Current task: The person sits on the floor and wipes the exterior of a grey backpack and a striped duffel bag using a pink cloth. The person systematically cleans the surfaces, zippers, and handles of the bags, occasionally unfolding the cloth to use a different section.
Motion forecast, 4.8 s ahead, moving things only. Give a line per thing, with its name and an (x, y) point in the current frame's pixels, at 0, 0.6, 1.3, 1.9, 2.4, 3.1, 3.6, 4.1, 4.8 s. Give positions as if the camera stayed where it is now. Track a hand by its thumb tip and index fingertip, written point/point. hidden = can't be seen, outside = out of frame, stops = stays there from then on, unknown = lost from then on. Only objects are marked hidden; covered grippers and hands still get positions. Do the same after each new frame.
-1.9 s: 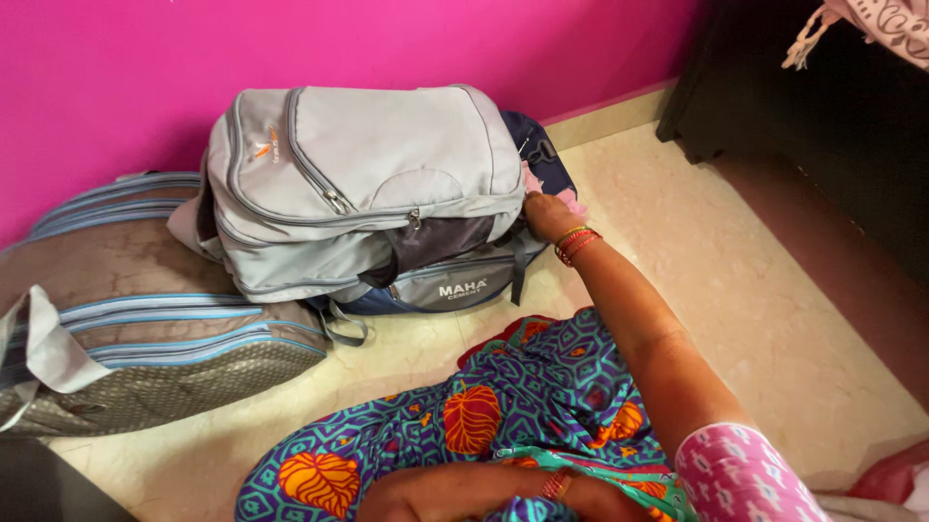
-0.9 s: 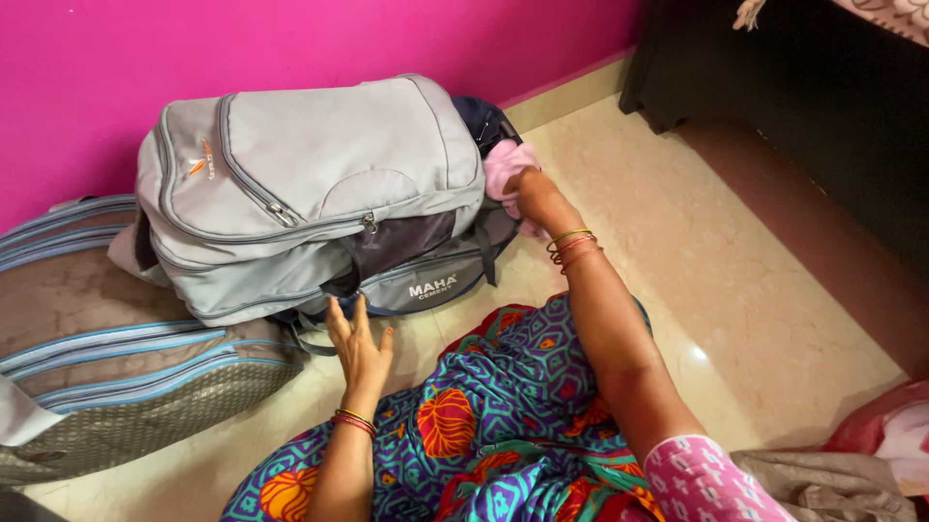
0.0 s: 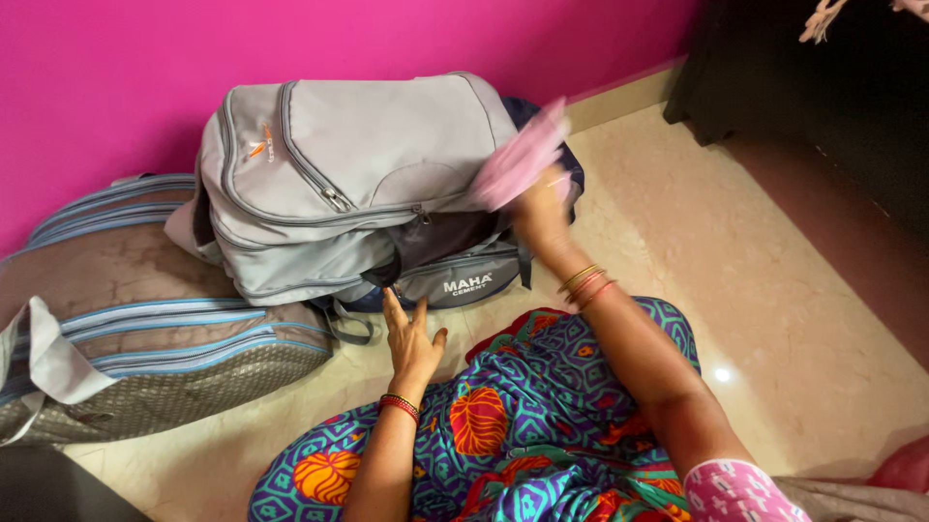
pink cloth: (523, 157) (529, 192) (464, 229) (455, 288) (189, 260) (267, 267) (332, 253) (367, 252) (442, 298)
right hand: (516, 199)/(505, 173) (532, 203)/(528, 178) (475, 257)/(461, 236) (455, 305)/(444, 285) (482, 229)/(483, 168) (493, 232)/(481, 172) (491, 233)/(480, 173) (499, 235)/(491, 177) (687, 264)/(712, 235)

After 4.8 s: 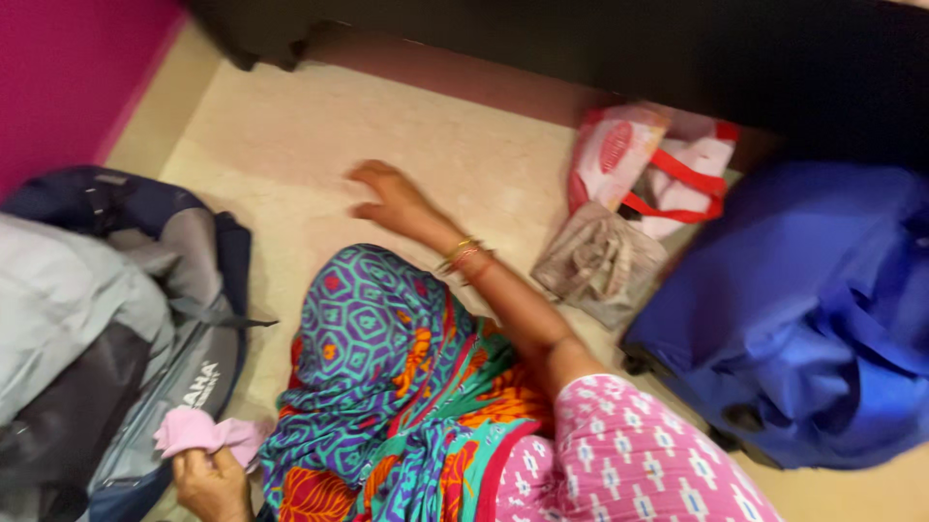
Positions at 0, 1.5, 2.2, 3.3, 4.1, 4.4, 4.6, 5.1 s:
pink cloth: (208, 436) (208, 428) (211, 429) (205, 388) (205, 393) (209, 384) (210, 378) (188, 403)
beige fabric pouch: (599, 261) (536, 295) (654, 143) stops
blue Safari duffel bag: (798, 312) (798, 312) (798, 312) (730, 302) (714, 288) (676, 229) (695, 241) (714, 215)
left hand: (215, 437)/(199, 425) (223, 431)/(207, 424) (229, 435)/(214, 425) (211, 401)/(192, 386) (208, 398)/(196, 387) (215, 393)/(198, 381) (209, 390)/(195, 381) (188, 406)/(175, 405)
right hand: (359, 217)/(351, 181) (547, 285)/(555, 261) (572, 243)/(571, 210) (629, 378)/(609, 355) (592, 337)/(576, 322) (524, 246)/(514, 230) (500, 222)/(490, 196) (593, 266)/(614, 232)

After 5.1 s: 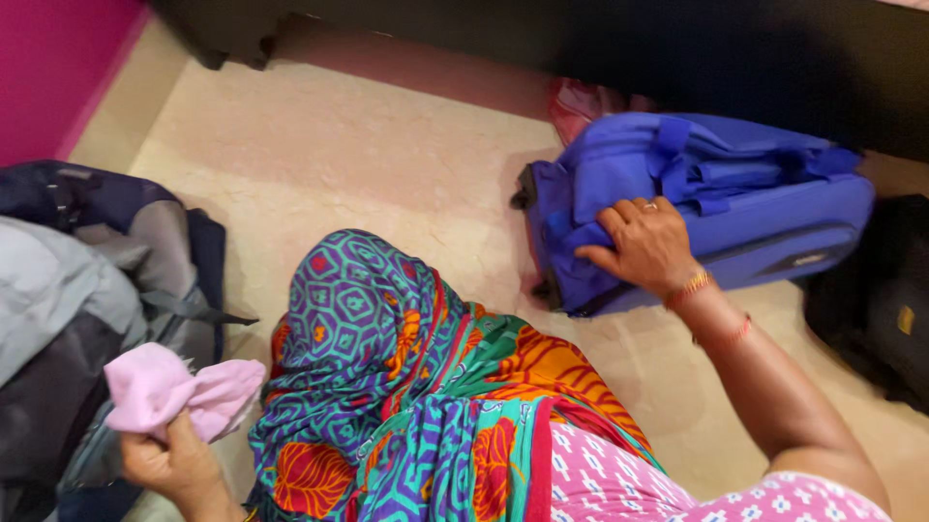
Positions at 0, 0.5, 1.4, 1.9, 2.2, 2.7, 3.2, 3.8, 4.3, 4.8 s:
pink cloth: (181, 393) (217, 374) (210, 270) (316, 162) (337, 172) (304, 156) (347, 169) (296, 144) (244, 200) (320, 111)
blue Safari duffel bag: (697, 206) (626, 234) (372, 172) (378, 150) (398, 170) (378, 170) (407, 191) (357, 161) (284, 125) (268, 131)
left hand: (181, 396)/(168, 395) (218, 386)/(201, 377) (250, 283)/(218, 259) (351, 189)/(309, 148) (383, 189)/(329, 139) (387, 173)/(332, 122) (382, 198)/(380, 144) (332, 176)/(331, 128) (272, 211)/(231, 172) (386, 170)/(348, 117)
right hand: (582, 255)/(603, 222) (474, 223)/(504, 216) (448, 265)/(451, 209) (449, 223)/(473, 159) (472, 245)/(497, 222) (443, 239)/(462, 219) (475, 274)/(495, 254) (413, 239)/(430, 216) (337, 215)/(349, 184) (399, 210)/(397, 164)

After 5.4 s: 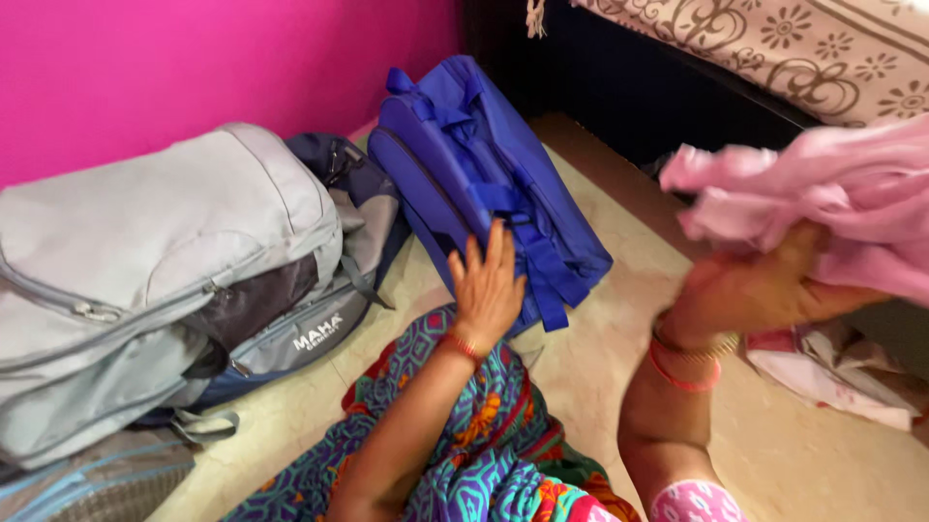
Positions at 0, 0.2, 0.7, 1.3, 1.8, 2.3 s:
pink cloth: (813, 196) (521, 102) (469, 91) (424, 97) (383, 177) (458, 5)
blue Safari duffel bag: (491, 191) (489, 192) (470, 197) (453, 206) (466, 187) (452, 188)
left hand: (523, 278)/(504, 231) (504, 293)/(478, 242) (502, 298)/(462, 254) (499, 297)/(463, 251) (495, 297)/(462, 255) (490, 295)/(459, 250)
right hand: (644, 178)/(661, 145) (523, 162)/(518, 135) (477, 118)/(469, 96) (449, 107)/(453, 100) (400, 190)/(401, 176) (418, 40)/(424, 7)

